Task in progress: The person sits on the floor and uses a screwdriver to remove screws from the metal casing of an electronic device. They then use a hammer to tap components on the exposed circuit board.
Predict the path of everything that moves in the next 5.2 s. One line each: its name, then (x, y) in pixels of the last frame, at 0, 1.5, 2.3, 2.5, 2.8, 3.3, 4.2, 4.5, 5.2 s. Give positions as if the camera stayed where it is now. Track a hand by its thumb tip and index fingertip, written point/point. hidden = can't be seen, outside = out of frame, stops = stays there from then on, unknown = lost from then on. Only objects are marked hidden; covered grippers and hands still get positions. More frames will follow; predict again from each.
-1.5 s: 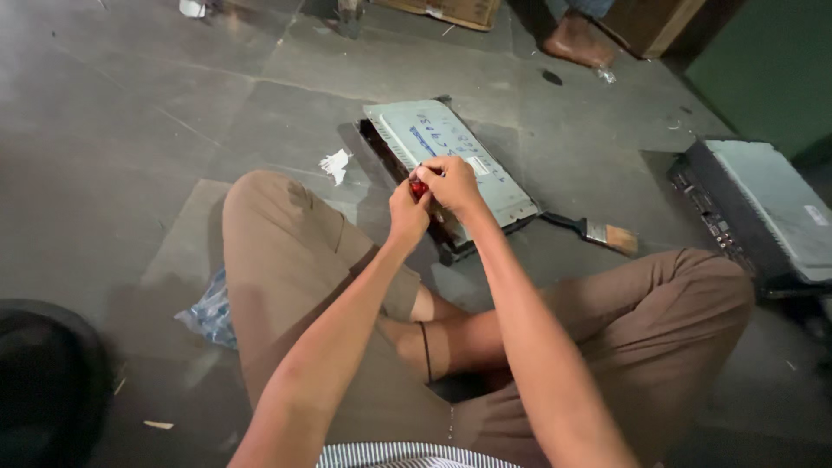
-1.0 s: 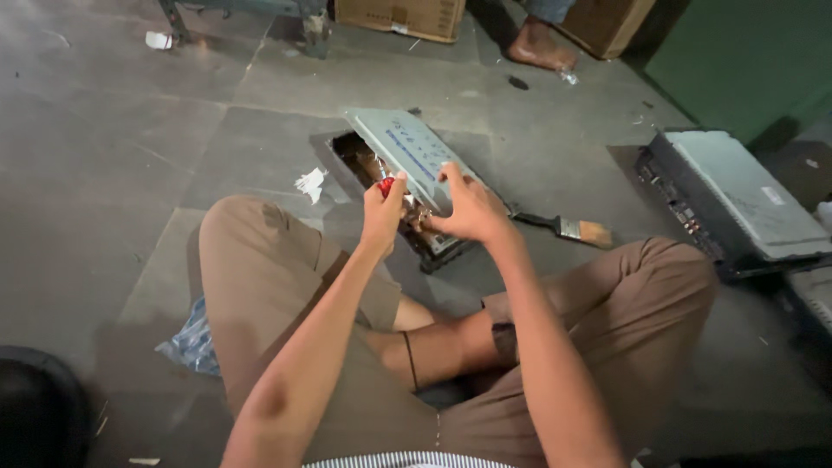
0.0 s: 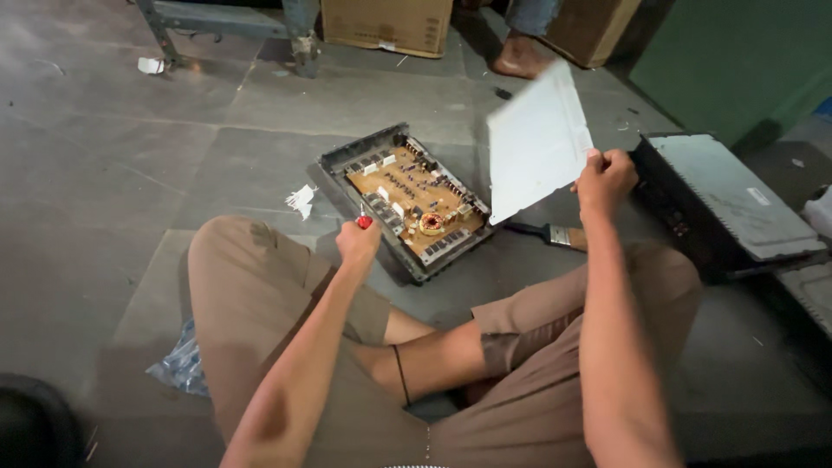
grey metal cover plate: (538, 143) (551, 177) stops
red-handled screwdriver: (364, 221) (407, 217) (362, 209) (374, 208) (379, 207) (381, 210) (399, 212) (420, 218) (600, 176)
black-handled paintbrush: (554, 234) (554, 234) (554, 234) (554, 234) (554, 234) (567, 244) (517, 171) (508, 234) (614, 222)
left hand: (376, 222)/(365, 232) (413, 208)/(407, 226) (371, 200)/(378, 219) (383, 200)/(386, 219) (393, 200)/(391, 223) (395, 202)/(389, 223) (401, 198)/(401, 222) (429, 216)/(421, 233) (513, 258)/(506, 257)
right hand: (592, 151)/(594, 170) (413, 236)/(414, 215) (497, 229)/(536, 215) (496, 231)/(539, 217) (489, 236)/(498, 235) (524, 222)/(527, 220) (505, 174)/(514, 169) (439, 191)/(448, 189) (624, 155)/(621, 169)

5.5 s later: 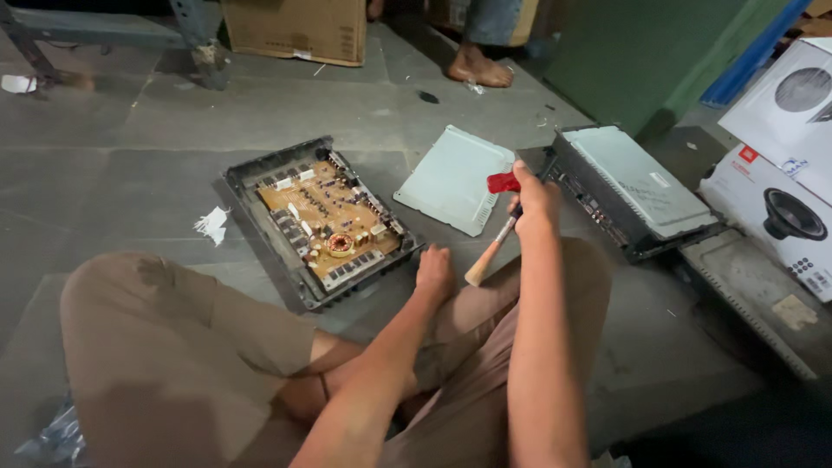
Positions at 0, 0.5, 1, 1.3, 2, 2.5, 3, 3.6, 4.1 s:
red-handled screwdriver: (503, 183) (498, 186) (498, 185) (496, 185) (480, 199) (445, 234) (456, 257) (455, 251) (482, 263)
black-handled paintbrush: (507, 227) (507, 229) (506, 232) (506, 233) (497, 232) (479, 250) (473, 253) (474, 253) (513, 207)
left hand: (447, 270)/(447, 261) (448, 262)/(456, 249) (438, 218)/(457, 223) (443, 219)/(463, 224) (476, 197)/(477, 191) (447, 232)/(436, 245) (449, 243)/(437, 256) (447, 241)/(440, 255) (493, 266)/(487, 258)
right hand: (519, 163)/(521, 179) (512, 166)/(517, 177) (509, 165)/(513, 177) (507, 164)/(510, 177) (488, 181)/(491, 191) (477, 228)/(481, 232) (460, 240)/(466, 244) (467, 235)/(474, 236) (503, 222)/(508, 227)

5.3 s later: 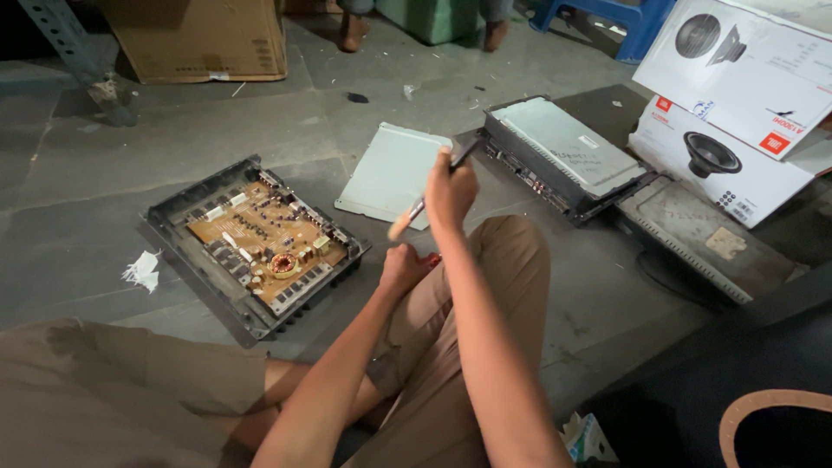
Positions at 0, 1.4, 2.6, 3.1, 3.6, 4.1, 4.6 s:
red-handled screwdriver: (430, 260) (350, 250) stops
black-handled paintbrush: (426, 199) (308, 215) (273, 276) (290, 250) (292, 246) (286, 260) (298, 254)
black amplifier chassis with circuit board: (256, 247) (256, 247) (224, 254) stops
left hand: (438, 258)/(414, 251) (164, 267)/(141, 275) (187, 276)/(175, 283) (176, 272)/(164, 285) stops
right hand: (443, 148)/(443, 160) (314, 204)/(311, 198) (266, 281)/(276, 271) (282, 264)/(301, 254) (274, 254)/(279, 264) (274, 260)/(283, 264) (284, 251)/(288, 255)

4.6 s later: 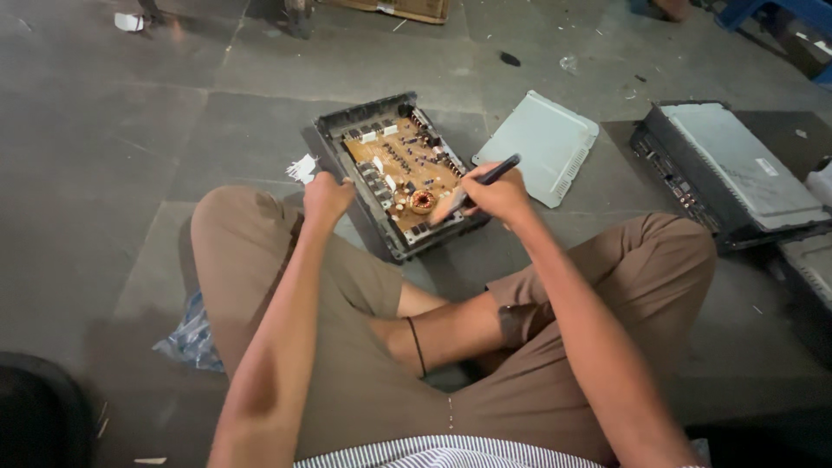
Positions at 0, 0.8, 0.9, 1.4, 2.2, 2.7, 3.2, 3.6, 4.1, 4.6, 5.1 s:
black-handled paintbrush: (468, 192) (421, 207) (420, 205) (364, 151) (368, 139) (375, 157) (397, 174) (393, 179) (395, 177) (403, 171) (390, 139)
left hand: (348, 178)/(330, 186) (336, 180)/(331, 175) (334, 180)/(328, 173) (332, 178)/(326, 176) (335, 177)/(327, 174) (329, 172)/(319, 170) (335, 174)/(327, 173) stops
right hand: (458, 186)/(458, 191) (414, 206)/(413, 201) (410, 208)/(406, 203) (350, 149)/(354, 136) (360, 163)/(363, 163) (362, 165)/(364, 160) (380, 192)/(382, 195) (383, 192)/(391, 196) (374, 189)/(372, 177) (393, 165)/(389, 153) (379, 139)/(388, 129)

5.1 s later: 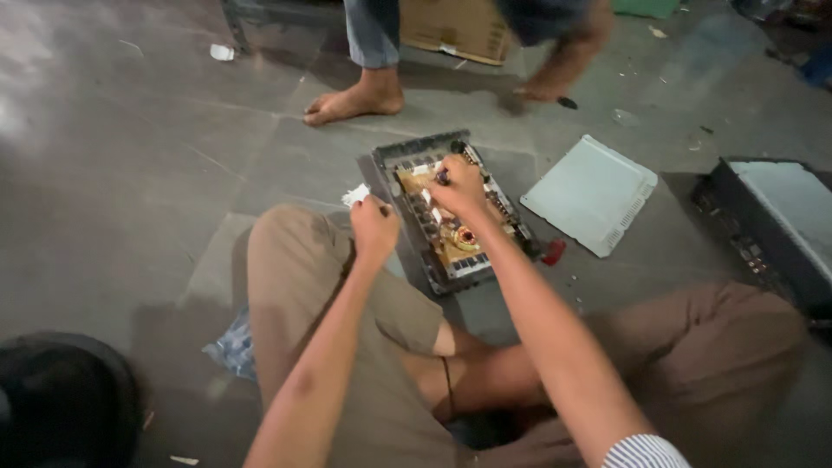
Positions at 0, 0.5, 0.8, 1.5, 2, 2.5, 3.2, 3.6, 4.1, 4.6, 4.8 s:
black-handled paintbrush: (442, 178) (444, 148) (432, 148) (397, 147) (394, 126) (415, 145) (457, 137) (460, 143) (450, 140) (414, 154) (429, 159)
right hand: (432, 177)/(441, 169) (435, 156)/(439, 154) (429, 138)/(434, 135) (391, 147)/(391, 148) (393, 128)/(392, 123) (410, 136)/(409, 139) (449, 134)/(448, 129) (454, 138)/(451, 142) (445, 135)/(449, 141) (417, 156)/(411, 154) (416, 156)/(414, 151)

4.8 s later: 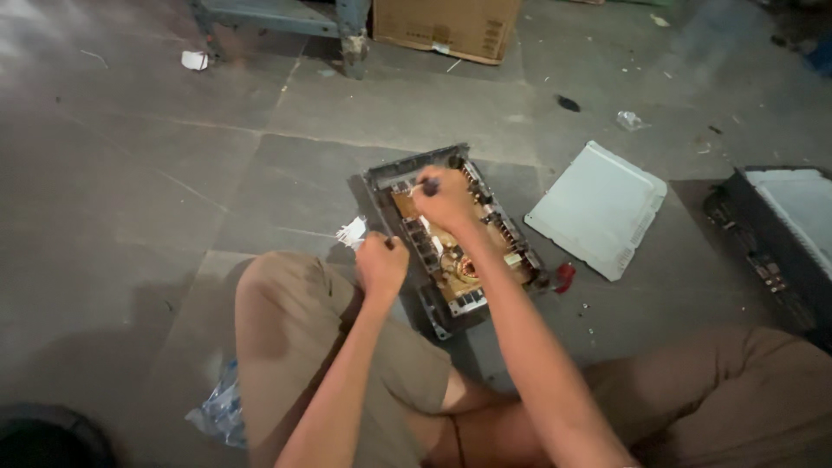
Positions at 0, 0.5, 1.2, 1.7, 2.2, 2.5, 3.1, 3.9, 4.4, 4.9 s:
black-handled paintbrush: (430, 187) (428, 171) (441, 157) (399, 173) (452, 166) (408, 174) (411, 165) (405, 192) (404, 164) (403, 175)
left hand: (394, 238)/(386, 245) (396, 234)/(387, 240) (392, 248)/(381, 235) (393, 248)/(381, 236) (391, 249)/(378, 236) (387, 247)/(359, 224) (383, 245)/(355, 224) (377, 242)/(355, 222) (381, 242)/(352, 227) (383, 239)/(358, 230)
right hand: (416, 184)/(414, 178) (423, 167)/(422, 154) (436, 147)/(438, 147) (403, 165)/(403, 163) (444, 145)/(452, 145) (408, 168)/(410, 163) (409, 161)/(407, 154) (403, 199)/(380, 185) (390, 175)/(385, 169) (391, 176)/(390, 174)

